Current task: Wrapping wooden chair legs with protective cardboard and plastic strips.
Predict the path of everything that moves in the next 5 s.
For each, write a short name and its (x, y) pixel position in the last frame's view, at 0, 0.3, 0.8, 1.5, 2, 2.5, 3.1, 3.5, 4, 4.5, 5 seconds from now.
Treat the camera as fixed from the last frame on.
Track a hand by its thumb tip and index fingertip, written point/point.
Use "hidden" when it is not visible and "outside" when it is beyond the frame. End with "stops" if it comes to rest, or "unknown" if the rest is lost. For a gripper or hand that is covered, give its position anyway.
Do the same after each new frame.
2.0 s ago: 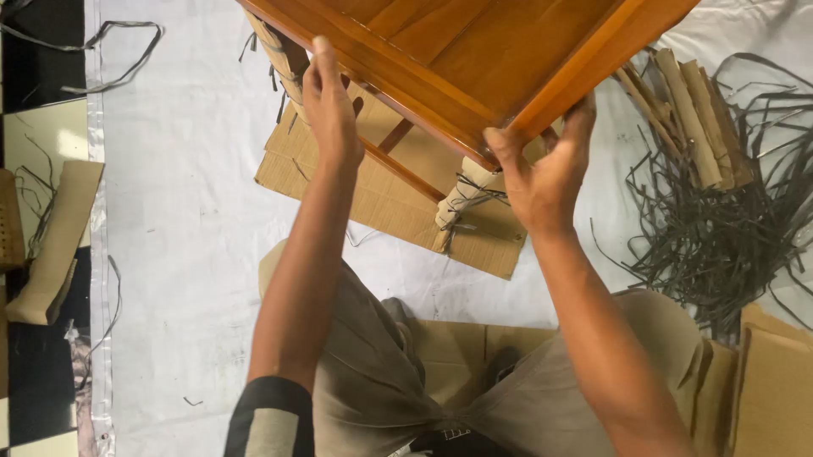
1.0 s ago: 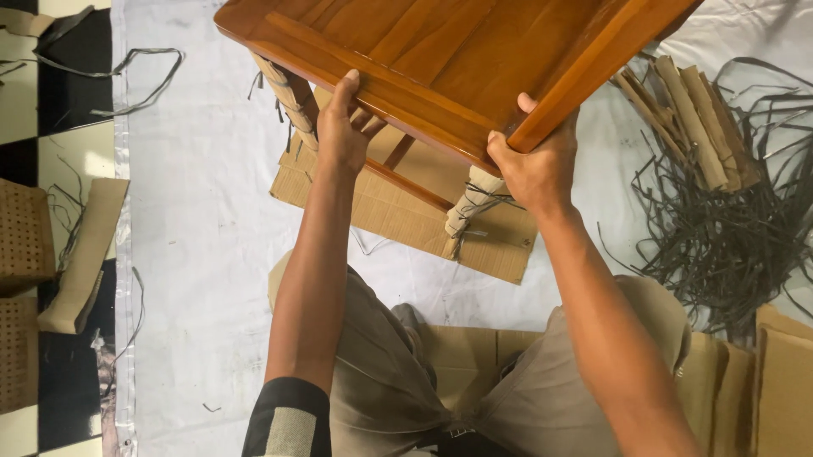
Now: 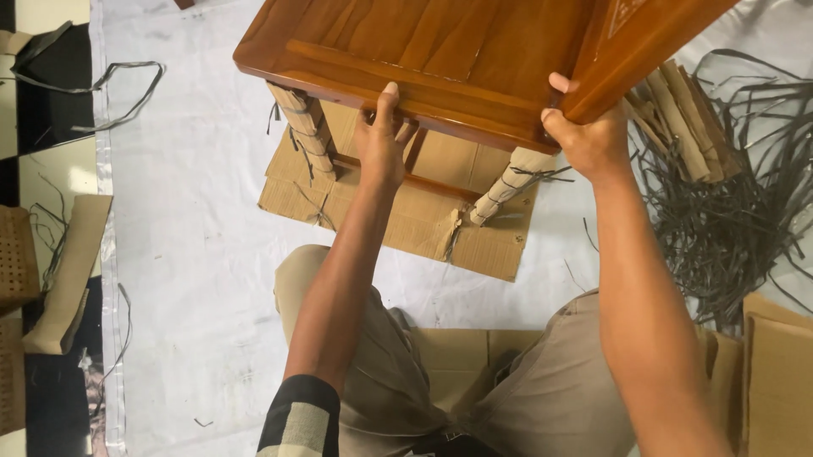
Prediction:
varnished wooden chair: (457, 70) (452, 70) (450, 72) (434, 66) (433, 54) (468, 88) (458, 79) stops
flat torn cardboard sheet: (396, 201) (396, 201) (396, 201) (387, 201) (386, 204) (412, 225) (431, 234) stops
rolled cardboard sleeve: hidden hidden hidden hidden hidden hidden hidden hidden (541, 128) (530, 222) (521, 251)
left hand: (388, 93)/(389, 99) (388, 99)/(386, 100) (390, 109)/(392, 109) (369, 226)/(357, 244) (369, 225)/(375, 235) (412, 255)/(416, 274) (461, 270)/(461, 268) (489, 299)/(491, 267) (487, 301)/(490, 267) (496, 296)/(497, 264) (505, 268)/(499, 264)
right hand: (554, 113)/(559, 91) (546, 117)/(549, 88) (547, 122)/(562, 86) (528, 117)/(556, 99) (531, 109)/(545, 110) (580, 126)/(595, 104) (640, 130)/(613, 128) (562, 219)/(569, 216) (547, 192)/(543, 184) (553, 231)/(551, 234) (491, 286)/(497, 288)

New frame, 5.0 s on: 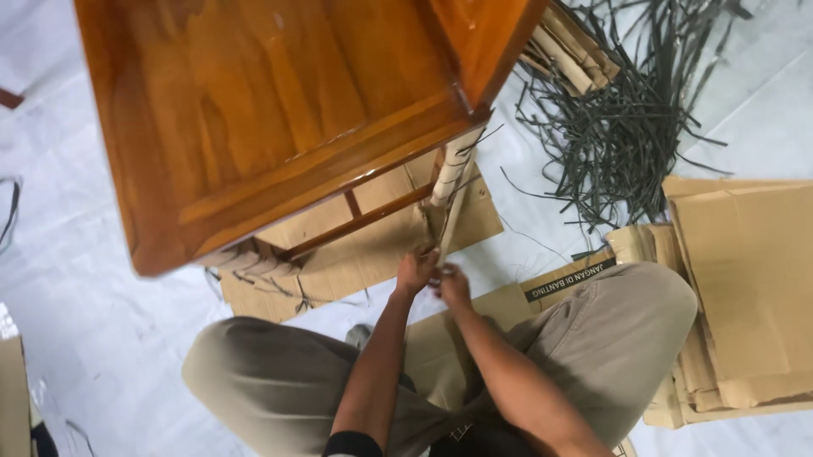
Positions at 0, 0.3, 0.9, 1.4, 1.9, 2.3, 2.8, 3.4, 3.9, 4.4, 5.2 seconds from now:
rolled cardboard sleeve: (451, 226) (439, 232) (429, 242) (375, 248) (359, 226) (355, 219) (352, 217) (354, 217) (349, 217) (354, 215) (356, 217)
left hand: (440, 252)/(435, 247) (420, 271)/(419, 256) (401, 292)/(397, 280) (369, 267)/(370, 260) (333, 243)/(328, 232) (324, 240)/(318, 229) (323, 244)/(327, 217) (335, 234)/(335, 220) (324, 230)/(327, 225) (332, 236)/(330, 207) (338, 240)/(326, 210)
right hand: (436, 268)/(443, 266) (408, 292)/(411, 283) (404, 279)/(421, 260) (423, 252)/(405, 233) (392, 221)/(386, 204) (390, 212)/(386, 198) (384, 209)/(369, 195) (377, 219)/(373, 200) (376, 212)/(373, 204) (383, 212)/(371, 187) (391, 218)/(383, 184)

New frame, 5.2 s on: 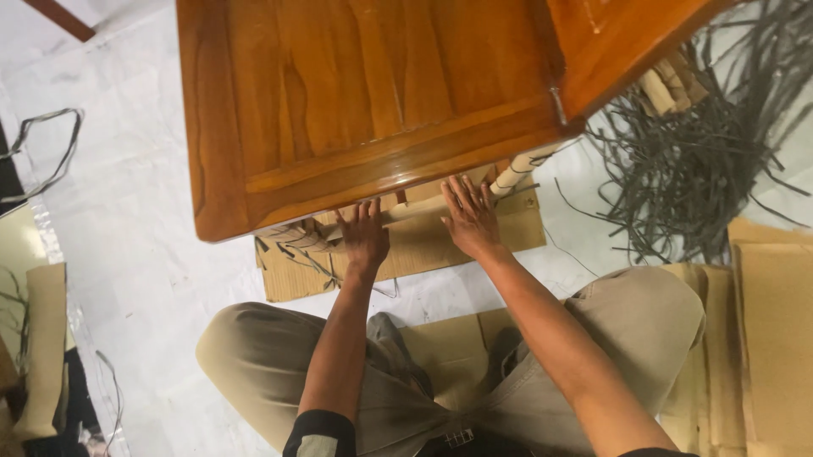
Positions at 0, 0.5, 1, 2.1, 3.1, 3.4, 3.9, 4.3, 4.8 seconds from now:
bunch of black plastic strips: (645, 178) (645, 178) (645, 178) (624, 171) (594, 197) stops
single black plastic strip: hidden hidden hidden hidden hidden (537, 252) (486, 261) (469, 254) (453, 254)
left hand: (385, 231)/(378, 199) (485, 260)/(495, 252) (491, 292)/(499, 273) (489, 290)/(493, 272) (481, 291)/(487, 282) (479, 292)/(485, 284) (488, 259)/(483, 264) (463, 238)/(466, 249) (425, 218)/(432, 222)
right hand: (445, 218)/(444, 182) (526, 226)/(528, 217) (619, 228)/(624, 222) (583, 221)/(584, 202) (547, 267)/(542, 261) (540, 266)/(538, 257) (495, 269)/(487, 269) (477, 271)/(479, 265) (473, 281)/(476, 276)

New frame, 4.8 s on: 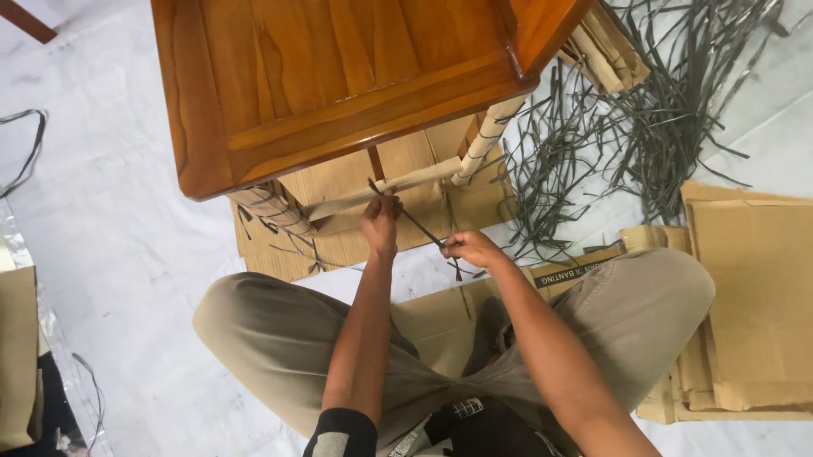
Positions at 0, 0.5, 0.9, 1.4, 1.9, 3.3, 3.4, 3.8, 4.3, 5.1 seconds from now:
single black plastic strip: (419, 226) (433, 235) (424, 230) (420, 228) (436, 221) (438, 218) (438, 218) (439, 219) stops
left hand: (389, 189)/(397, 194) (421, 198)/(423, 203) (407, 189)/(406, 193) (405, 190)/(405, 194) (436, 212)/(429, 206) (432, 215)/(430, 207) (434, 215)/(431, 207) (434, 219)/(430, 209) (434, 222)/(431, 209) (417, 207)/(415, 193)
right hand: (441, 252)/(443, 249) (430, 236)/(432, 226) (432, 230)/(434, 233) (429, 245)/(433, 232) (442, 226)/(441, 220) (445, 221)/(445, 219) (444, 221)/(445, 218) (444, 223)/(446, 220) (442, 226)/(443, 223) (463, 237)/(464, 240)

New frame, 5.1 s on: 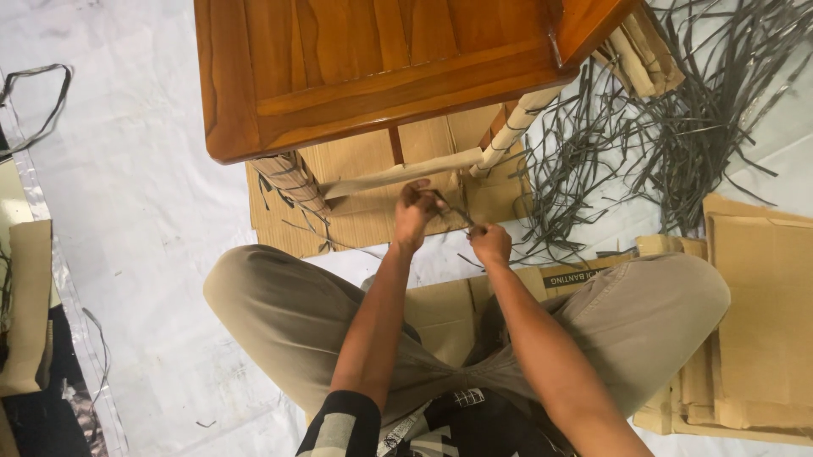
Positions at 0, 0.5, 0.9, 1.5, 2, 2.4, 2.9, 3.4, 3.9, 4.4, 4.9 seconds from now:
single black plastic strip: (457, 212) (403, 179) (448, 211) (462, 223) (461, 217) (463, 200) (462, 200) (467, 192) (472, 187) (469, 186) (467, 180)
left hand: (432, 196)/(430, 181) (381, 157)/(377, 151) (441, 193)/(437, 186) (463, 220)/(459, 208) (451, 175)/(454, 153) (455, 162)/(446, 143) (467, 140)/(459, 136) (457, 148)/(461, 142) (452, 157)/(468, 147) (450, 158)/(460, 136) (451, 156)/(459, 136)
right hand: (474, 230)/(474, 233) (483, 263)/(487, 264) (460, 201)/(454, 206) (464, 203)/(467, 206) (468, 208)/(464, 212) (466, 178)/(465, 178) (467, 174)/(468, 175) (473, 169)/(471, 171) (478, 175)/(477, 180) (481, 144)/(477, 150) (489, 146)/(473, 157)

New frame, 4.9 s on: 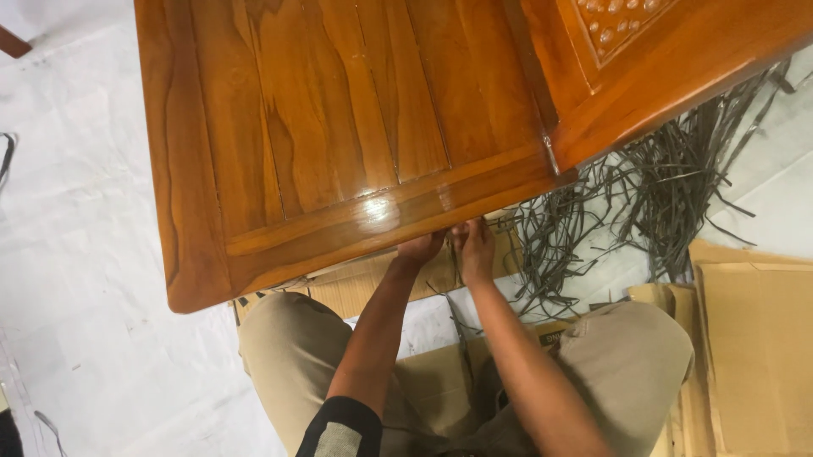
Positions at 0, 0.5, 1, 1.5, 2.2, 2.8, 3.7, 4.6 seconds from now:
single black plastic strip: (453, 251) (444, 250) (443, 245) (446, 243) (448, 238) (449, 233) stops
left hand: (435, 225)/(443, 207) (385, 256)/(389, 240) (374, 263)/(376, 250) (431, 212)/(434, 198) (438, 214)/(443, 207) (450, 228)/(440, 229) (438, 220)/(442, 211) (430, 220)/(438, 205)
right hand: (475, 214)/(459, 226) (446, 235)/(459, 235) (445, 234)/(448, 239) (447, 230)/(447, 235) (454, 245)/(453, 240) (448, 245)/(442, 242) (457, 232)/(458, 229) (452, 234)/(447, 228)

